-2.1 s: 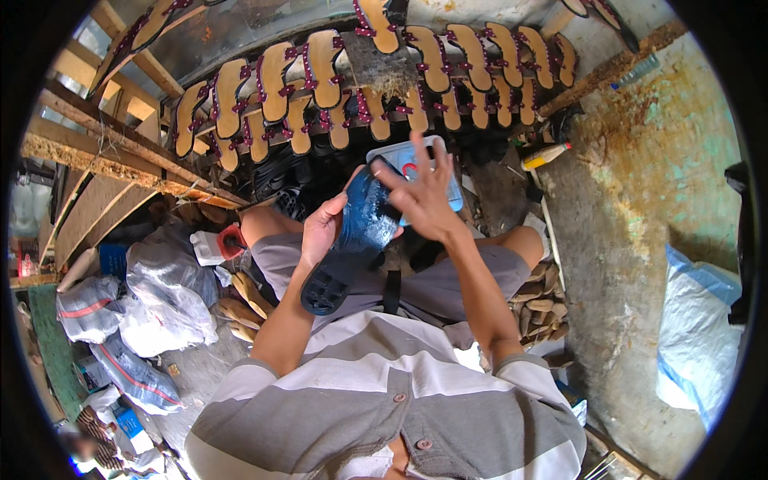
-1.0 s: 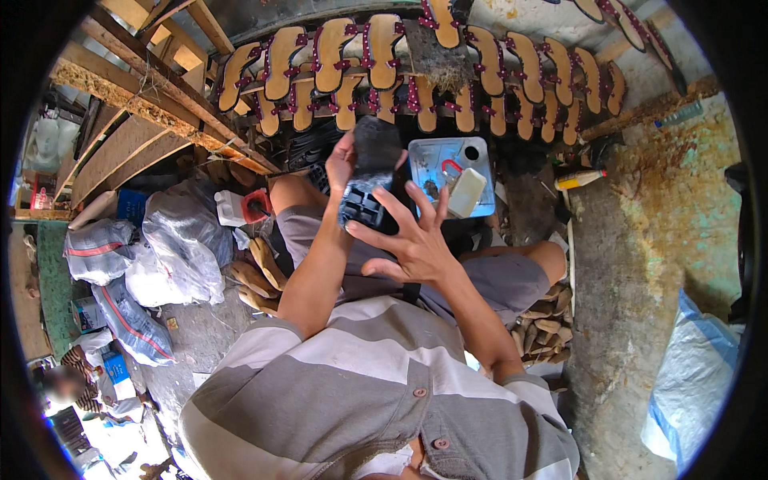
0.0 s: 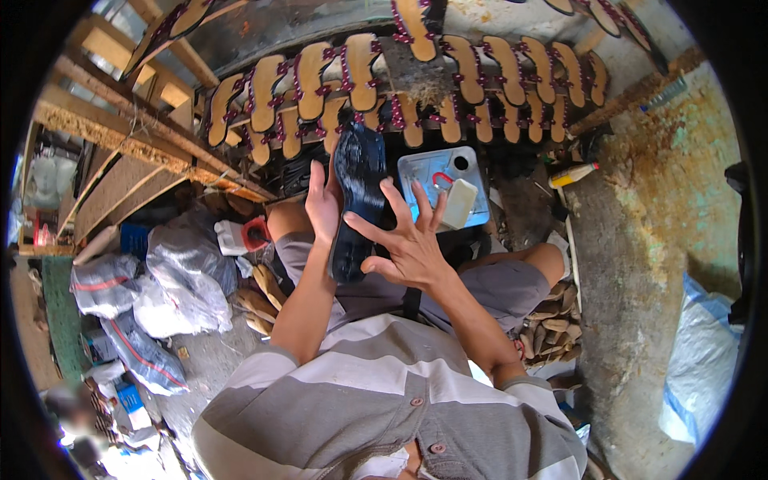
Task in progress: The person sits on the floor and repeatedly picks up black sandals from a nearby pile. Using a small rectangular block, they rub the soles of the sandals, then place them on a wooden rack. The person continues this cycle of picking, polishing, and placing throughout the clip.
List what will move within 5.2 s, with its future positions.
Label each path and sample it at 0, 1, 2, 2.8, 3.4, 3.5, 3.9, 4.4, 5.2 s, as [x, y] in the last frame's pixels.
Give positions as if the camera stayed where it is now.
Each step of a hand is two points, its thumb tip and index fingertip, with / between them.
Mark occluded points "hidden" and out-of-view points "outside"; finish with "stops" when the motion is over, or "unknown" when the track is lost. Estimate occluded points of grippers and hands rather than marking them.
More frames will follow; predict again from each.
black rubber sandal sole: [356, 202] [394, 201] [627, 24] hidden hidden hidden hidden hidden [634, 29]
black rubber sandal sole: hidden hidden hidden hidden [318, 263] [318, 263] [303, 295] [316, 235] [331, 211]
left hand: [316, 164]/[349, 143] [363, 186]/[356, 153] [318, 229]/[319, 220] [256, 240]/[261, 229] [339, 268]/[338, 277] [346, 262]/[335, 276] [332, 301]/[304, 307] [323, 239]/[309, 243] [301, 176]/[334, 168]
right hand: [356, 266]/[352, 218] [405, 223]/[427, 186] outside [627, 22]/[636, 12] [478, 247]/[483, 224] [479, 249]/[483, 227] [467, 249]/[471, 229] [473, 253]/[480, 232] [442, 219]/[459, 211]

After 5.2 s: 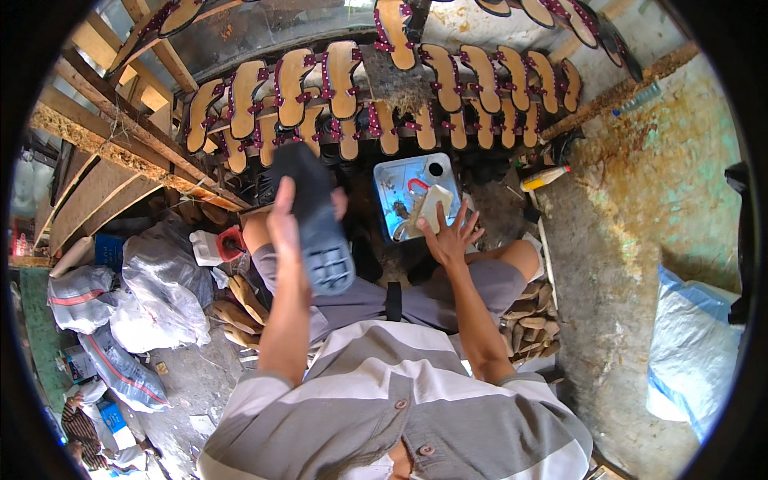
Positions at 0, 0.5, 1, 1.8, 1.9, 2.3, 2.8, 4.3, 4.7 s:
black rubber sandal sole: [312, 218] [380, 164] [341, 117] [368, 236] [373, 236] [376, 232] [376, 238] [397, 240] [398, 225]
left hand: [284, 183]/[316, 176] [332, 129]/[378, 112] [270, 124]/[316, 67] [355, 206]/[410, 174] [358, 210]/[408, 172] [359, 205]/[395, 161] [365, 216]/[393, 165] [401, 245]/[401, 212] [402, 230]/[402, 195]
right hand: [419, 224]/[434, 217] [454, 203]/[412, 203] [424, 237]/[412, 203] [456, 188]/[427, 168] [444, 196]/[429, 170] [420, 234]/[408, 212] [391, 235]/[415, 176] [439, 221]/[415, 204] [445, 233]/[410, 228]

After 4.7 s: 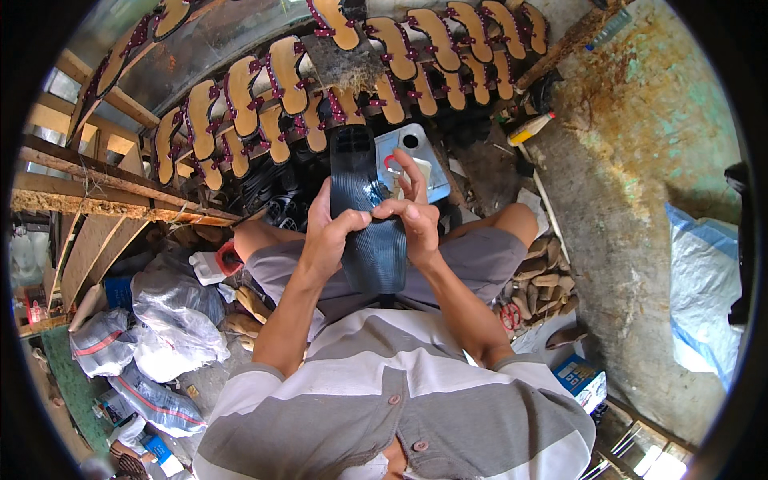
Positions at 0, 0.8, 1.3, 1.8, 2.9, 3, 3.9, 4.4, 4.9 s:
black rubber sandal sole: [364, 210] [334, 189] [347, 238] [347, 234] [340, 202] [342, 202] [328, 228] [332, 234] [335, 234]
left hand: [363, 214]/[360, 178] [323, 183]/[303, 160] [325, 201]/[378, 188] [318, 202]/[363, 175] [312, 171]/[351, 145] [314, 169]/[349, 144] [305, 191]/[316, 169] [315, 191]/[333, 164] [312, 190]/[332, 162]
right hand: [410, 209]/[375, 211] [410, 240]/[386, 225] [389, 198]/[387, 149] [427, 165]/[387, 167] [379, 260]/[358, 235] [384, 247]/[363, 221] [407, 207]/[421, 201] [372, 239]/[353, 220] [362, 203]/[354, 179]

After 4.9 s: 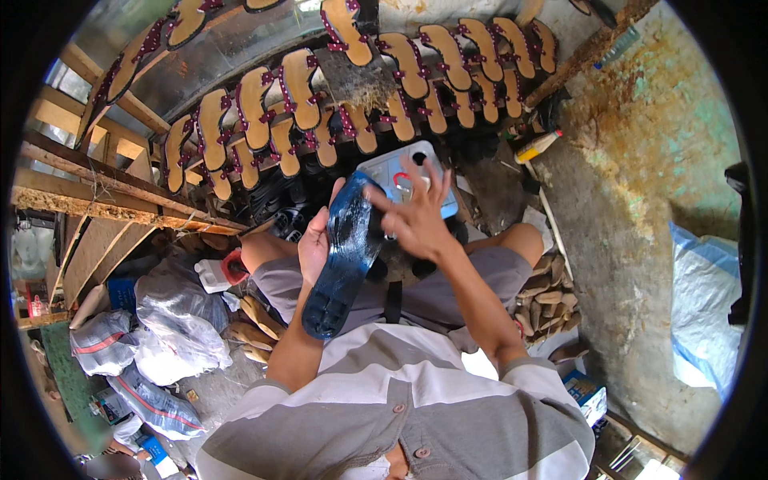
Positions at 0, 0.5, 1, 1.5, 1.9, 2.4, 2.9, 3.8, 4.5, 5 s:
black rubber sandal sole: [346, 252] [347, 229] [321, 221] [410, 190] [483, 87] [500, 71] [529, 109] [638, 21] hidden hidden
left hand: [323, 209]/[344, 181] [320, 186]/[333, 172] [294, 184]/[306, 165] [319, 211]/[315, 172] [283, 241]/[286, 224] [285, 250]/[292, 242] [296, 249]/[302, 240] [300, 240]/[305, 229] [265, 204]/[266, 193] [299, 176]/[299, 170]
right hand: [372, 223]/[365, 199] [336, 309]/[324, 274] [344, 296]/[335, 255] [439, 216]/[472, 157] [510, 132]/[550, 74] [539, 123]/[565, 55] [561, 146]/[575, 88] unknown

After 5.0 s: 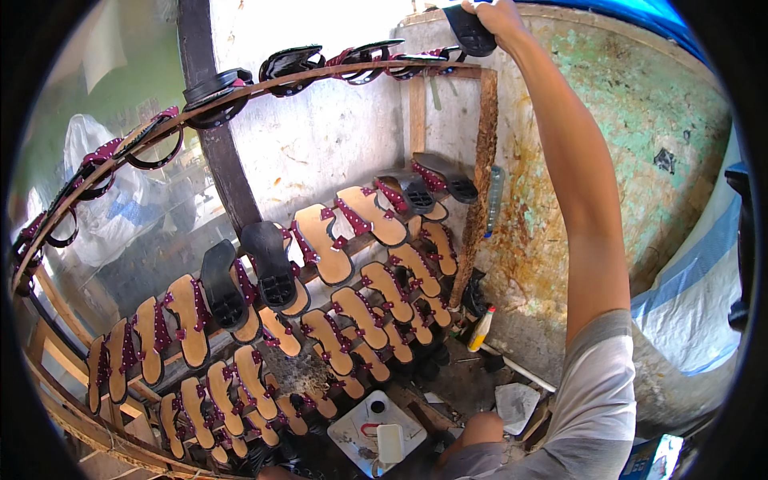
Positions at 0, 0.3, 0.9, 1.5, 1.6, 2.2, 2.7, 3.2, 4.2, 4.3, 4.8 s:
black rubber sandal sole: [470, 29] [460, 26] [447, 51] [441, 53] [440, 54] hidden hidden hidden hidden hidden hidden
black rubber sandal sole: hidden hidden hidden hidden hidden hidden outside outside outside outside [274, 459]
left hand: [281, 445]/[280, 438] [287, 438]/[287, 432] [293, 438]/[291, 433] [290, 456]/[288, 449] [288, 464]/[287, 457] outside outside outside outside/[250, 471] outside/[252, 465] [235, 455]/[265, 430]
right hand: [467, 8]/outside [454, 4]/outside [442, 28]/[451, 13] [463, 52]/[478, 28] [462, 57]/[478, 30] [380, 453]/[383, 428] [385, 470]/[375, 449] [401, 470]/[393, 450] [383, 458]/[396, 438] [384, 458]/[398, 441] [347, 464]/[320, 467]

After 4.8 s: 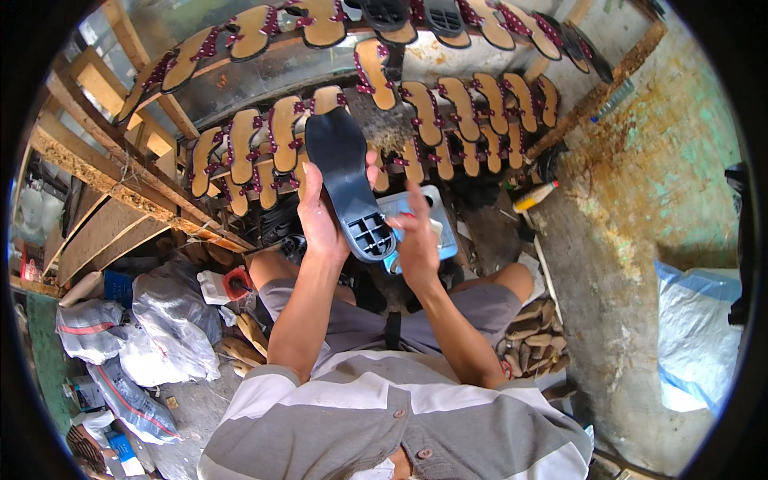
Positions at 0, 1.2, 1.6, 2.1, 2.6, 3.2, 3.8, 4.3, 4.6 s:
black rubber sandal sole: [348, 182] [364, 282] [367, 282] [372, 267] [371, 282] [355, 255] [378, 253] [344, 223] [339, 221]
left hand: [305, 162]/[353, 146] [373, 275]/[381, 243] [374, 270]/[383, 248] [372, 267]/[380, 237] [372, 278]/[380, 256] [364, 259]/[358, 238] [393, 267]/[387, 232] [365, 230]/[348, 203] [370, 239]/[342, 206]
right hand: [427, 216]/[386, 215] [399, 244]/[380, 214] [410, 225]/[388, 210] [401, 262]/[391, 235] [384, 248]/[378, 217] [422, 248]/[422, 252] [422, 234]/[396, 221] [407, 273]/[402, 257] [401, 270]/[391, 243]

